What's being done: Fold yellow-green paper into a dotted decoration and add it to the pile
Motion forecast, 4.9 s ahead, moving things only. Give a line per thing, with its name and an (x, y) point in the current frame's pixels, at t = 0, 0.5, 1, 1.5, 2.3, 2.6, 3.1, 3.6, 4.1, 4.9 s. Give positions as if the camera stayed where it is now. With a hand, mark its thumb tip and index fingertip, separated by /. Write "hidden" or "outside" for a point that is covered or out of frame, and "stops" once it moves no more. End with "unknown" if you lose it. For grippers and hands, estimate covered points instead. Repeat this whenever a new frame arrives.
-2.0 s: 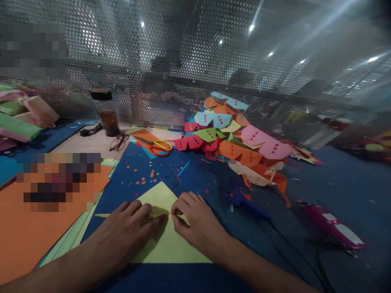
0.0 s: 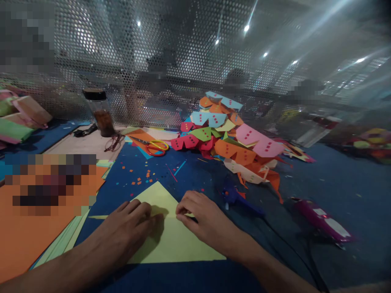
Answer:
yellow-green paper with a narrow folded edge: (158, 203) (160, 200) (159, 203) (158, 205) (157, 205) (158, 205) (159, 204) (157, 189) (176, 218) (169, 215)
left hand: (143, 224)/(162, 219) (160, 220)/(162, 227) (147, 222)/(153, 227) unknown
right hand: (179, 213)/(180, 217) (179, 214)/(178, 216) (178, 215)/(178, 216) (179, 215)/(179, 216) (179, 216)/(179, 217) (176, 217)/(178, 217) (175, 216)/(178, 216) (173, 215)/(176, 220) (193, 186)/(185, 195) (190, 188)/(192, 204)

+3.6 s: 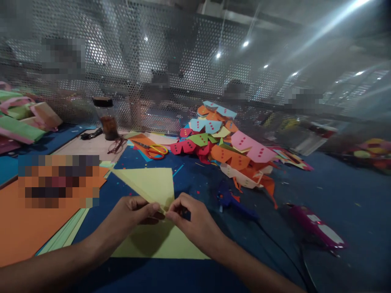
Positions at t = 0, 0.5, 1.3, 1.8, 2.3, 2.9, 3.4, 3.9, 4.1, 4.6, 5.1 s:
yellow-green paper with a narrow folded edge: (154, 187) (170, 214) (164, 212) (160, 225) (156, 216) (153, 218) (155, 218) stops
left hand: (165, 205)/(162, 215) (166, 219)/(154, 231) (159, 202)/(146, 211) (154, 208)/(149, 218) (148, 202)/(141, 208) (147, 202)/(150, 210) (143, 214)/(151, 216) (143, 241)/(158, 221) stops
right hand: (168, 212)/(170, 217) (186, 184)/(179, 194) (184, 188)/(186, 203) (173, 202)/(174, 207) (180, 208)/(168, 202) (159, 232)/(162, 231) (158, 225)/(165, 226) (161, 222)/(166, 224) (161, 223)/(163, 218) (159, 228)/(160, 221) (159, 226)/(160, 220)

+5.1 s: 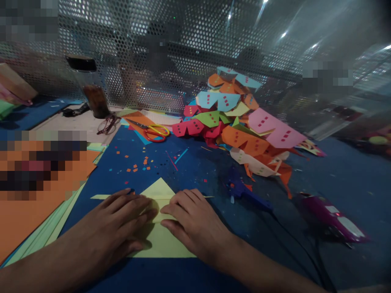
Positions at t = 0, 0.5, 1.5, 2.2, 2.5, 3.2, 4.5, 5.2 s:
left hand: (146, 241)/(160, 215) (145, 240)/(159, 215) (144, 243)/(154, 224) (145, 248)/(157, 225) (145, 249)/(159, 226) (137, 249)/(154, 226) (124, 234)/(141, 230) (127, 235)/(140, 231)
right hand: (161, 221)/(162, 213) (161, 221)/(163, 215) (161, 218)/(161, 212) (164, 219)/(161, 212) (166, 219)/(161, 210) (179, 222)/(163, 212) (187, 225)/(163, 216) (173, 200)/(171, 198)

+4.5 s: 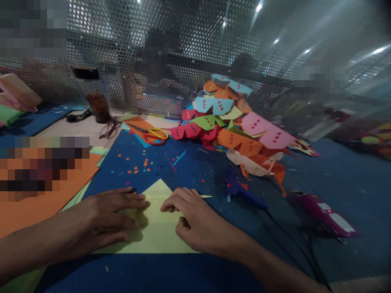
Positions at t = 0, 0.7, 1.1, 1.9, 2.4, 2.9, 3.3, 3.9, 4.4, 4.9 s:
yellow-green paper with a narrow folded edge: (156, 208) (160, 208) (160, 208) (156, 208) (144, 203) (141, 170) (140, 168) (130, 160) (124, 155) (128, 156)
scissors with red and yellow handles: (151, 133) (151, 133) (151, 133) (151, 133) (151, 133) (151, 133) (148, 131) (184, 141) (177, 190) (175, 196)
left hand: (126, 232)/(143, 228) (129, 232)/(141, 229) (130, 221)/(138, 223) (138, 203)/(148, 199) (131, 197)/(131, 203) (124, 177)/(122, 180) (123, 175)/(123, 174) (115, 169)/(114, 166) (107, 162)/(104, 158) (111, 164)/(111, 156)
right hand: (186, 222)/(163, 214) (172, 199)/(170, 198) (173, 198)/(171, 198) (172, 196)/(173, 198) (163, 166)/(163, 168) (155, 137)/(157, 131) (153, 138)/(156, 132) (169, 151)/(176, 157) (172, 206)/(177, 204) (171, 212)/(179, 211)

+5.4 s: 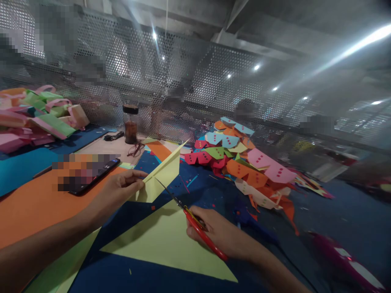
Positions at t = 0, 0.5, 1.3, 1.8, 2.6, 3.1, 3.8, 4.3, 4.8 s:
yellow-green paper with a narrow folded edge: (159, 178) (159, 179) (159, 180) (159, 180) (157, 182) (155, 178) (158, 183) (164, 188) (167, 203)
scissors with red and yellow handles: (190, 216) (190, 215) (190, 215) (189, 215) (188, 217) (188, 217) (189, 183) (164, 156) (166, 158)
left hand: (149, 183)/(148, 178) (150, 182)/(149, 178) (149, 183)/(148, 179) (150, 182)/(148, 179) (154, 183)/(146, 189) (151, 181)/(144, 186) (152, 185)/(149, 189) (155, 190)/(155, 195) (159, 203)/(156, 201)
right hand: (187, 230)/(197, 231) (187, 229)/(198, 231) (187, 228)/(197, 231) (186, 228)/(197, 231) (185, 229)/(196, 230) (191, 229)/(191, 230) (184, 188)/(189, 187) (165, 159)/(168, 154) (216, 183)/(213, 181)

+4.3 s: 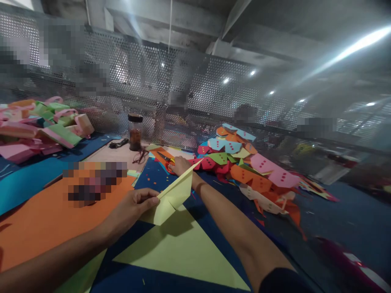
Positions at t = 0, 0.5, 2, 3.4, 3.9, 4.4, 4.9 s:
yellow-green paper with a narrow folded edge: (172, 195) (175, 210) (182, 238) stops
left hand: (164, 199)/(163, 203) (168, 211)/(164, 209) (172, 229)/(178, 235) (171, 249)/(184, 239) (173, 251)/(185, 251) (175, 253)/(183, 253) (174, 252)/(178, 259)
right hand: (169, 165)/(172, 160) (223, 190)/(220, 188) (191, 251)/(191, 251) (192, 251)/(191, 251) (191, 246)/(191, 249) (189, 248)/(190, 246) (188, 246)/(190, 250)

